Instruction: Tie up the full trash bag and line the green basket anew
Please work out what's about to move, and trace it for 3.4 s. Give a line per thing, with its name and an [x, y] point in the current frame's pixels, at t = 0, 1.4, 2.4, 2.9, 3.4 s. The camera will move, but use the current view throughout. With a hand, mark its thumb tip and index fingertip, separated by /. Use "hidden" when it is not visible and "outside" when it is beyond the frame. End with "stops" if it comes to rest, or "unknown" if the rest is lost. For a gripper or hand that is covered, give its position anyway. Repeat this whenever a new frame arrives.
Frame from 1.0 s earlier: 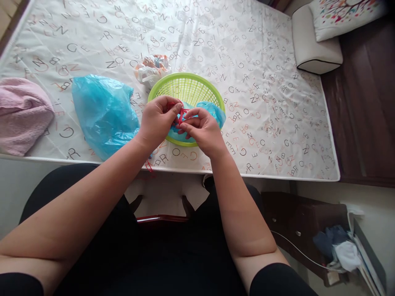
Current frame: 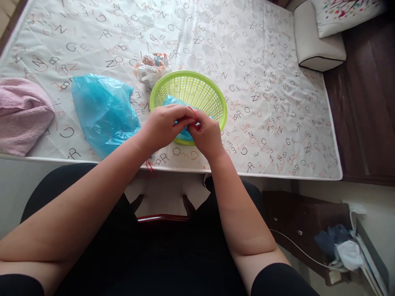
full blue trash bag: [180, 118] [191, 122] [182, 118] [172, 107] [162, 97]
green plastic basket: [188, 103] [188, 103] [188, 103] [193, 114] [220, 100]
left hand: [191, 121]/[192, 123] [186, 110]/[184, 112] [168, 114]/[168, 97] unknown
right hand: [187, 123]/[184, 115] [225, 98]/[222, 99] [195, 122]/[195, 109] [213, 120]/[230, 93] [243, 117]/[258, 105]

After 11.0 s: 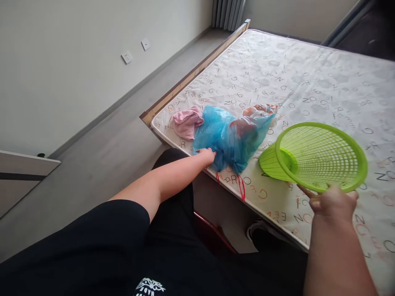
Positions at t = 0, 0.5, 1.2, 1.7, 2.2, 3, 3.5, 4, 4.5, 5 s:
empty blue drawstring bag: [212, 134] [222, 135] [224, 152] [251, 167] [258, 172] [242, 165] [302, 138] [345, 155] [296, 165] [280, 165]
green plastic basket: [319, 162] [308, 160] stops
left hand: [210, 167]/[217, 154] [219, 133]/[224, 128] [223, 163]/[216, 158] [241, 166]/[235, 154] [266, 182]/[254, 168] [218, 153]/[216, 145] [337, 90]/[327, 111] [299, 168]/[299, 161] [276, 151]/[289, 151] [275, 155]/[281, 159]

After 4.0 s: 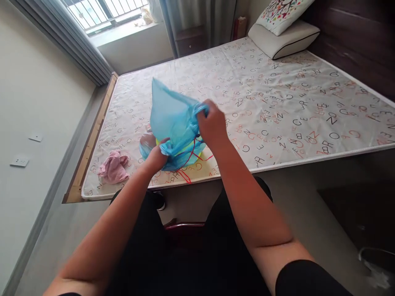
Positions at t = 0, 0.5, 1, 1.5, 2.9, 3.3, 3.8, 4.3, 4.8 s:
empty blue drawstring bag: [176, 126] [180, 142] [175, 150] [168, 143] [182, 146] [171, 145] [183, 144] [181, 156] [183, 154]
left hand: [172, 146]/[174, 141] [162, 145]/[170, 138] [162, 148]/[169, 146] [144, 141]/[149, 141] [156, 145]/[158, 148] [140, 139]/[143, 133] [158, 144]/[161, 147] [160, 148]/[163, 150] [157, 145]/[158, 141]
right hand: [199, 108]/[195, 112] [187, 142]/[189, 145] [182, 149]/[183, 143] [186, 120]/[189, 120] [207, 129]/[205, 132] [201, 138]/[203, 142] [206, 127]/[207, 128] [199, 144]/[198, 143] [204, 132]/[205, 128]

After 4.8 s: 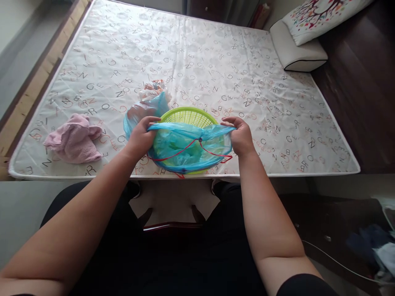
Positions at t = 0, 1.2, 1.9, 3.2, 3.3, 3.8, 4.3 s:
green plastic basket: [188, 140] [191, 156] [190, 157] [196, 148] [195, 144] stops
left hand: [157, 128]/[159, 121] [165, 126]/[167, 121] unknown
right hand: [223, 128]/[224, 123] [222, 136]/[219, 128] [212, 127]/[210, 128] [221, 174]/[221, 177] [220, 172]/[218, 174] [232, 157]/[228, 156] [226, 142]/[235, 132]

